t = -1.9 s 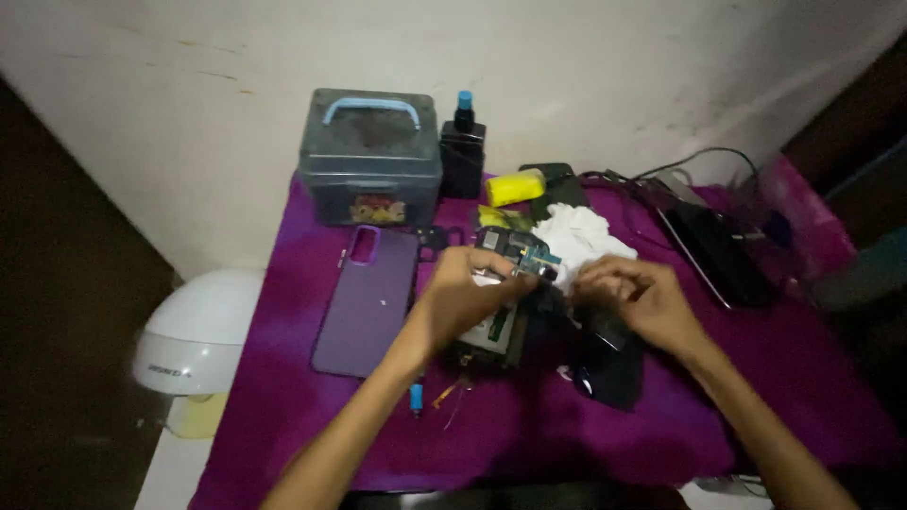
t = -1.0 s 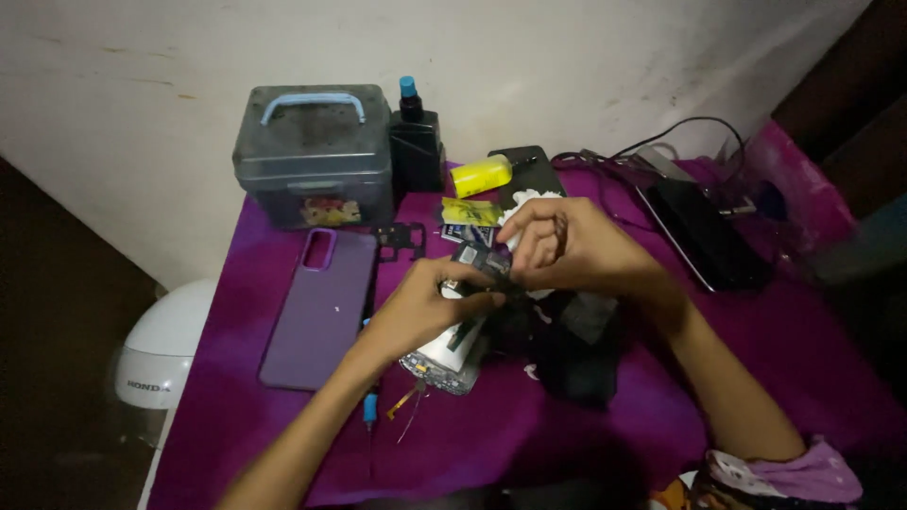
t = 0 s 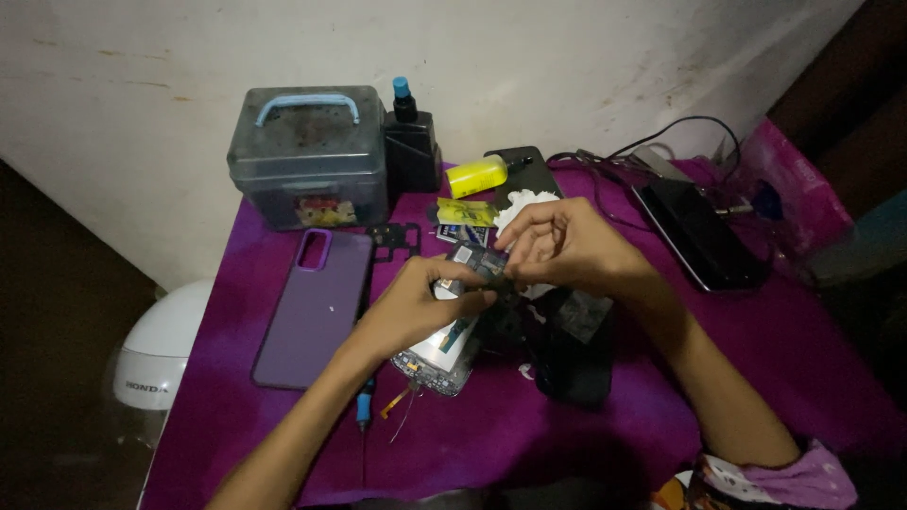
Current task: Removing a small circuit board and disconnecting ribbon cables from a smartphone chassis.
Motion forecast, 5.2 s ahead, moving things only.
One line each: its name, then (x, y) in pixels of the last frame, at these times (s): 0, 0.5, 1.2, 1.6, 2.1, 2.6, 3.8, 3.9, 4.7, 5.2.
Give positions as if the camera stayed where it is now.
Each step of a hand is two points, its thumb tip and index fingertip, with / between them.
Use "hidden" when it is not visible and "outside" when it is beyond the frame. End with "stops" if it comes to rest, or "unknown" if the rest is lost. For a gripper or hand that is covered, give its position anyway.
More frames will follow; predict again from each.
left hand: (492, 307)/(497, 297) (492, 305)/(498, 293) (489, 301)/(493, 288) (486, 297)/(487, 284) (488, 295)/(487, 285) (484, 297)/(485, 285) (483, 291)/(487, 284) stops
right hand: (512, 279)/(496, 247) (509, 277)/(504, 258) (492, 269)/(491, 268) (498, 267)/(490, 263) (503, 264)/(490, 262) (494, 262)/(496, 266) (484, 262)/(495, 269) (487, 261)/(492, 268) (500, 266)/(491, 259) (503, 267)/(494, 251)

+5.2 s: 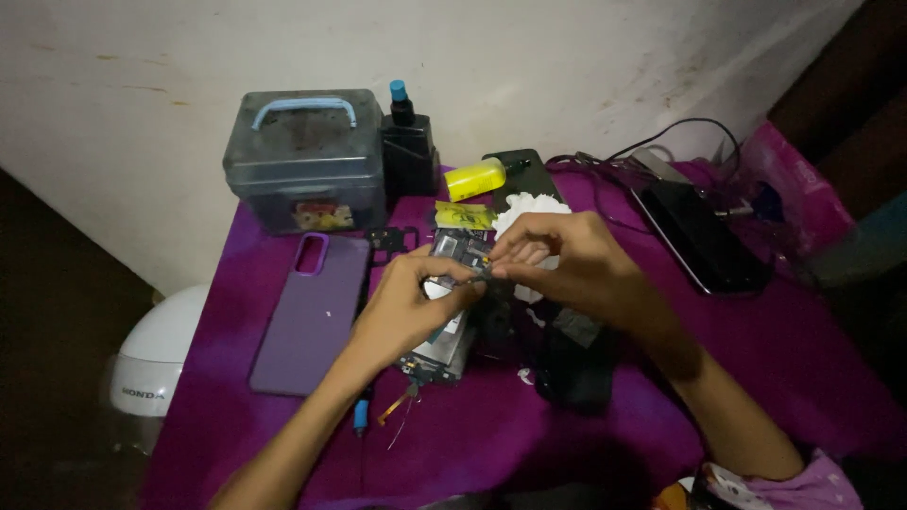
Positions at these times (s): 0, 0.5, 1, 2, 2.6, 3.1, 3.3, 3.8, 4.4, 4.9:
left hand: (484, 295)/(487, 282) (482, 296)/(484, 285) (478, 300)/(480, 284) (486, 294)/(484, 280) (486, 296)/(482, 285) (478, 289)/(480, 282) (474, 286)/(479, 282) (476, 278)/(481, 276) (473, 279)/(474, 281) (463, 281)/(469, 285)
right hand: (501, 270)/(492, 254) (493, 274)/(488, 250) (486, 269)/(478, 244) (486, 268)/(481, 256) (489, 265)/(483, 255) (480, 254)/(501, 269) (481, 254)/(497, 274) (497, 259)/(497, 272) (489, 266)/(480, 267) (485, 275)/(479, 268)

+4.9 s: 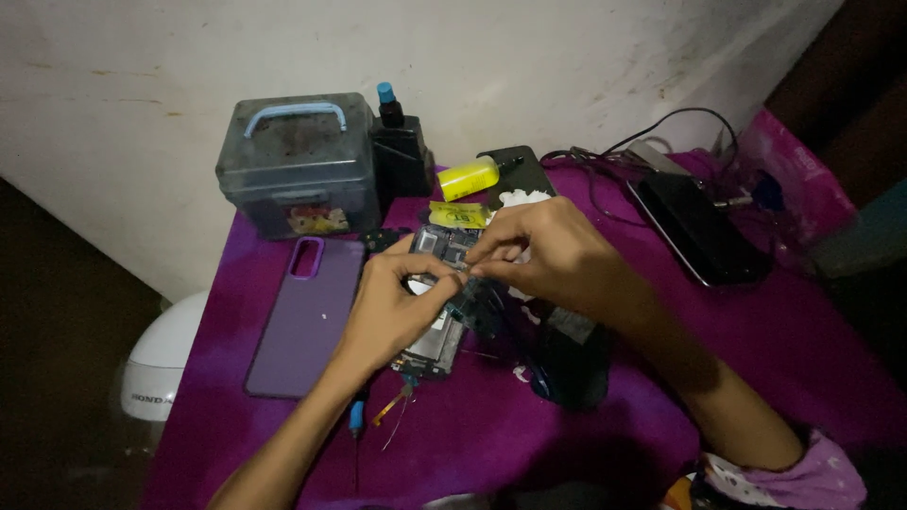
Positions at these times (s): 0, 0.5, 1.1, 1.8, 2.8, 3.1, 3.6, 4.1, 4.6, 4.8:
left hand: (455, 280)/(462, 284) (457, 280)/(466, 284) (456, 276)/(458, 282) (456, 273)/(461, 279) (469, 281)/(468, 272) (468, 277)/(462, 264) (468, 276)/(465, 265) (470, 290)/(468, 272) stops
right hand: (478, 274)/(471, 266) (479, 268)/(472, 259) (486, 268)/(480, 253) (485, 267)/(478, 247) (491, 268)/(486, 244) (487, 265)/(481, 243) (486, 263)/(484, 246) (486, 261)/(482, 251) (490, 263)/(479, 268) (489, 265)/(478, 273)

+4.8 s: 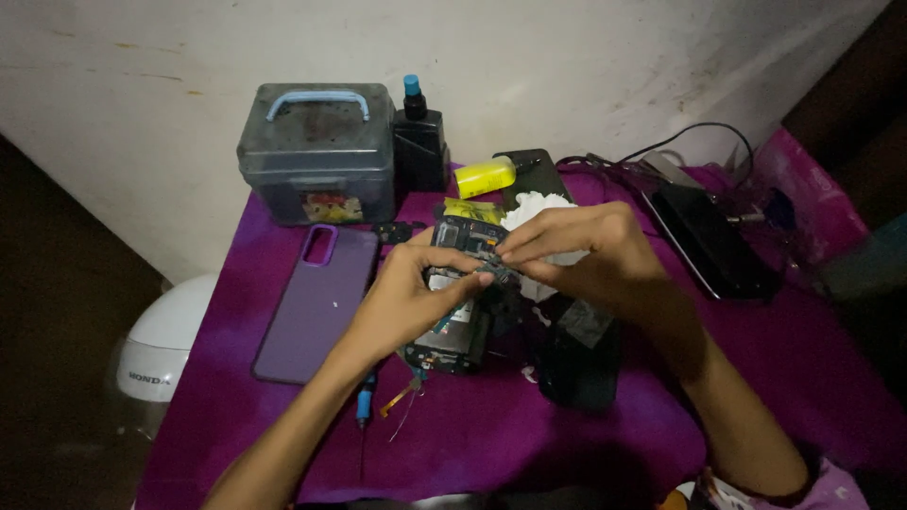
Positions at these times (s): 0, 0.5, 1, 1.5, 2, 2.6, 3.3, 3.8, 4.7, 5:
left hand: (484, 281)/(490, 268) (490, 280)/(491, 269) (487, 283)/(491, 269) (488, 281)/(493, 270) (478, 270)/(486, 266) stops
right hand: (510, 260)/(499, 267) (506, 265)/(496, 267) (506, 263)/(495, 270) (503, 261)/(494, 269) (500, 257)/(495, 270) (497, 252)/(492, 261) (496, 248)/(492, 253) (497, 248)/(489, 251) (500, 251)/(495, 253) (501, 253)/(496, 256)

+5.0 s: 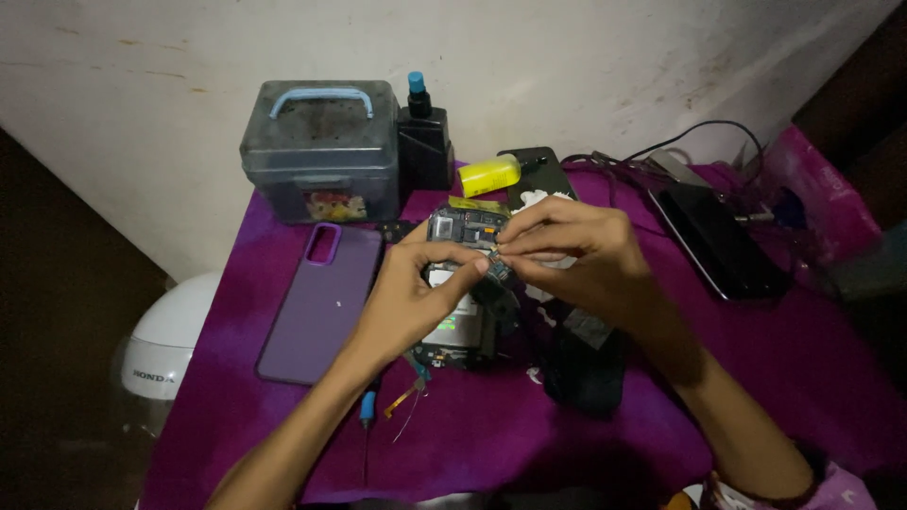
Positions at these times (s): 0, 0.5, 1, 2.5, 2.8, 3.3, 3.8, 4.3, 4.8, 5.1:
left hand: (485, 266)/(492, 263) (480, 262)/(486, 262) (486, 266)/(493, 266) (480, 265)/(490, 268) (483, 271)/(494, 270) (483, 269)/(496, 267) (485, 268)/(496, 270) (481, 267)/(493, 269) (488, 277)/(494, 267) (490, 286)/(494, 272)

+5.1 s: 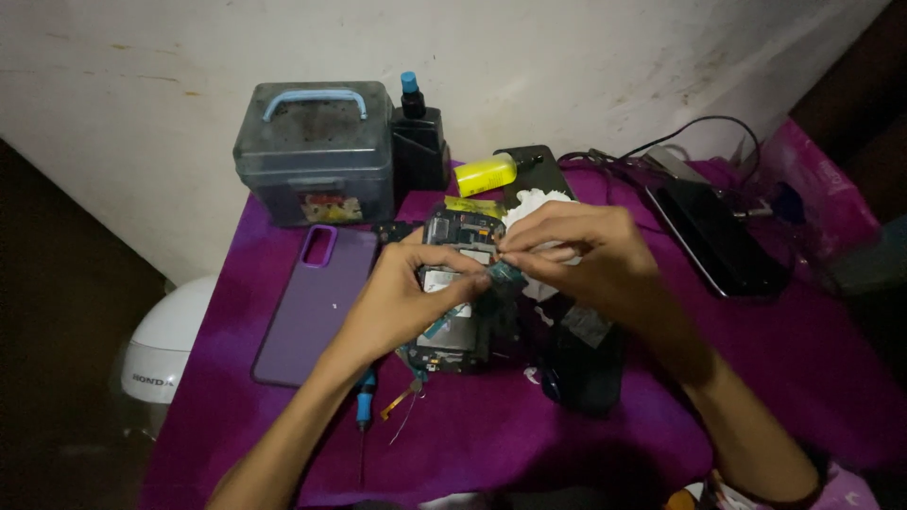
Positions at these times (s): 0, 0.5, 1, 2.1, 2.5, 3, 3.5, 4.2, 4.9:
right hand: (510, 254)/(500, 256) (508, 272)/(502, 261) (502, 270)/(494, 263) (501, 270)/(493, 261) (503, 271)/(492, 264) (505, 268)/(495, 263) (496, 270)/(490, 262) stops

